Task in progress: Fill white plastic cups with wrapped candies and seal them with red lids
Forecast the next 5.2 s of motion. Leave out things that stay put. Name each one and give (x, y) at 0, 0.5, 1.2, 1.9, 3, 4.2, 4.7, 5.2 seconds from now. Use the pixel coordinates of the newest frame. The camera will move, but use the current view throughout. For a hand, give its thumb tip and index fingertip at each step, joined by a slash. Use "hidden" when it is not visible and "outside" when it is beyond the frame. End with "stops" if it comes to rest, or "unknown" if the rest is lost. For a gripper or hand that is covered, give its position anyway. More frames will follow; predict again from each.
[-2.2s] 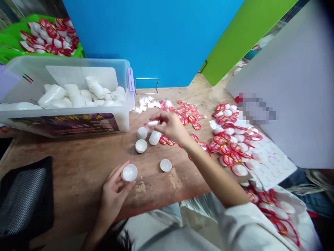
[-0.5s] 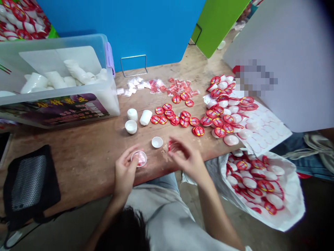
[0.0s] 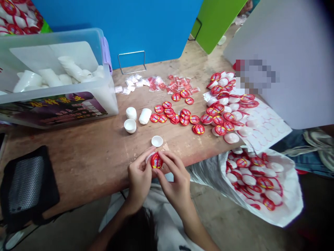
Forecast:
white plastic cup: (152, 161) (155, 159) (158, 164) (161, 163) (258, 107) hidden hidden hidden
white plastic cup: (157, 141) (157, 141) (157, 141) (157, 141) (157, 141) (147, 147) (140, 147) (139, 143)
red printed lid: (157, 161) (160, 159) (162, 161) (162, 158) hidden hidden hidden hidden
left hand: (153, 158)/(155, 149) (158, 164)/(157, 151) (158, 160)/(155, 156) (158, 158)/(160, 158) (150, 150)/(144, 143) (152, 149)/(145, 145) (143, 149)/(137, 143) (141, 145)/(137, 138)
right hand: (158, 169)/(159, 153) (159, 171)/(159, 151) (157, 174)/(160, 157) (162, 170)/(160, 156) (266, 95)/(260, 102) (181, 109)/(178, 108) (162, 79)/(157, 78) (161, 81)/(159, 80)

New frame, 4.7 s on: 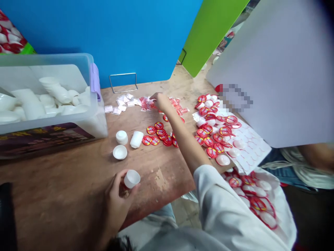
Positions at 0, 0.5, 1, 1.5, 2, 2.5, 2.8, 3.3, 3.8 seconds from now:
white plastic cup: (132, 178) (130, 173) (141, 184) (146, 198) (130, 201) (137, 199) (139, 197) (147, 195) (153, 201)
red printed lid: hidden hidden (193, 153) (193, 153) (194, 154) (182, 160) (166, 177) (152, 195) (158, 195)
wrapped candies: (152, 102) (153, 102) (145, 185) (148, 203) (131, 202) (137, 200) (139, 196) hidden hidden
left hand: (135, 184)/(129, 175) (134, 178)/(129, 168) (143, 190)/(141, 170) (152, 207)/(147, 183) (135, 194)/(138, 188) (143, 193)/(144, 184) (145, 190)/(145, 179) (145, 192)/(147, 178) (161, 213)/(150, 185)
right hand: (155, 101)/(150, 99) (154, 103)/(152, 102) (146, 187)/(144, 188) (149, 202)/(148, 204) (189, 155)/(197, 148) (177, 163)/(181, 153) (158, 183)/(162, 169) (146, 203)/(148, 181) (154, 214)/(155, 185)

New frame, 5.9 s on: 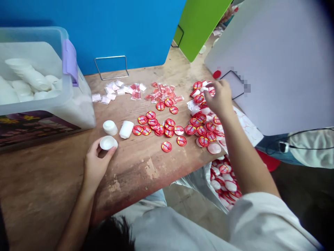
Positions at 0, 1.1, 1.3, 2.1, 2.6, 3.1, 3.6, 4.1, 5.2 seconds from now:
stack of white plastic cups: hidden (102, 165) (106, 159) (118, 154) (128, 152) (130, 149) stops
white plastic cup: hidden hidden hidden (125, 153) (131, 153) (129, 157) (128, 168) (131, 173) (194, 134)
red printed lid: (166, 146) (166, 146) (166, 146) (166, 146) (166, 146) (162, 150) (157, 154) (136, 170) (197, 131)
wrapped candies: hidden (140, 89) (141, 87) (126, 154) (133, 152) (129, 157) (128, 168) hidden hidden
right hand: (204, 93)/(204, 89) (140, 88)/(141, 88) (141, 90)/(140, 90) (127, 156)/(125, 157) (136, 153)/(130, 155) (152, 154)/(147, 148) (155, 160)/(156, 150) (139, 184)/(132, 165) (191, 138)/(193, 128)

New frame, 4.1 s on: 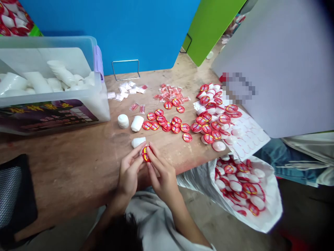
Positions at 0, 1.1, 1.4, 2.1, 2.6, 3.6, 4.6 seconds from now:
stack of white plastic cups: (138, 142) (138, 142) (142, 140) (127, 141) (129, 150) hidden hidden
white plastic cup: (144, 154) (199, 127) (231, 106) hidden hidden hidden hidden
white plastic cup: hidden hidden hidden (144, 167) (148, 147) stops
red printed lid: (147, 154) (202, 125) (233, 107) hidden hidden hidden hidden
left hand: (145, 153)/(146, 142) (150, 150)/(149, 137) (146, 144)/(146, 133) (134, 142)/(126, 132) (134, 148)/(132, 144) (131, 153)/(127, 142) (123, 150)/(122, 144)
right hand: (150, 165)/(146, 147) (197, 130)/(199, 122) (228, 107)/(228, 101) (146, 175)/(140, 162) (150, 143)/(145, 141) (161, 126)/(159, 115) (144, 88)/(143, 86)

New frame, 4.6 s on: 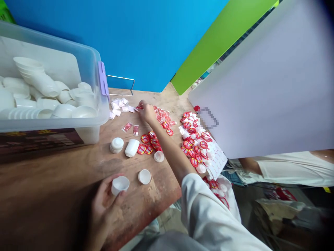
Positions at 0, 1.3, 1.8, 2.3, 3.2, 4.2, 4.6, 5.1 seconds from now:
white plastic cup: (120, 185) (144, 207) (140, 212) (153, 203) (164, 214) (212, 137) (201, 134) hidden
white plastic cup: (145, 176) (145, 176) (145, 176) (145, 176) (145, 176) (145, 176) (144, 178) (136, 184)
red printed lid: hidden (181, 163) (179, 163) (153, 199) (162, 202) (215, 136) (206, 132) hidden
wrapped candies: (139, 107) (143, 207) (140, 212) hidden hidden hidden hidden hidden
left hand: (124, 189)/(118, 177) (149, 204)/(150, 189) (148, 204)/(147, 192) (157, 203)/(153, 184) (165, 213)/(156, 188) (151, 187)/(146, 169) (148, 182)/(146, 173) (143, 190)/(136, 178)
right hand: (139, 109)/(138, 107) (181, 169)/(179, 164) (177, 165)/(180, 158) (159, 215)/(159, 201) (159, 223)/(168, 210) (210, 136)/(210, 132) (204, 131)/(204, 129) (165, 123)/(161, 122)

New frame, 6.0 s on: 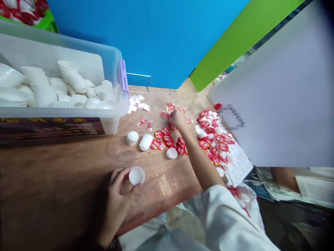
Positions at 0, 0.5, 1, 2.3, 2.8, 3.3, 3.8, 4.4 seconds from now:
white plastic cup: (137, 176) (129, 175) (125, 173) (150, 200) (148, 194) (143, 197) (141, 193) (152, 186)
white plastic cup: (172, 153) (172, 153) (172, 153) (183, 158) (177, 191) (167, 184) (173, 189) (173, 189)
red printed lid: hidden hidden hidden hidden hidden hidden (167, 147) (157, 192)
wrapped candies: (169, 115) (148, 106) (143, 113) (150, 201) (148, 194) (143, 197) (141, 193) hidden
left hand: (138, 181)/(134, 168) (130, 181)/(127, 169) (126, 178)/(123, 165) (156, 200)/(150, 187) (155, 192)/(148, 180) (151, 194)/(144, 184) (149, 192)/(142, 182) (153, 191)/(149, 176)
right hand: (172, 118)/(171, 119) (150, 108)/(148, 108) (141, 116)/(146, 110) (178, 170)/(176, 165) (168, 195)/(172, 172) (160, 174)/(162, 158) (165, 151)/(166, 144) (161, 207)/(161, 182)

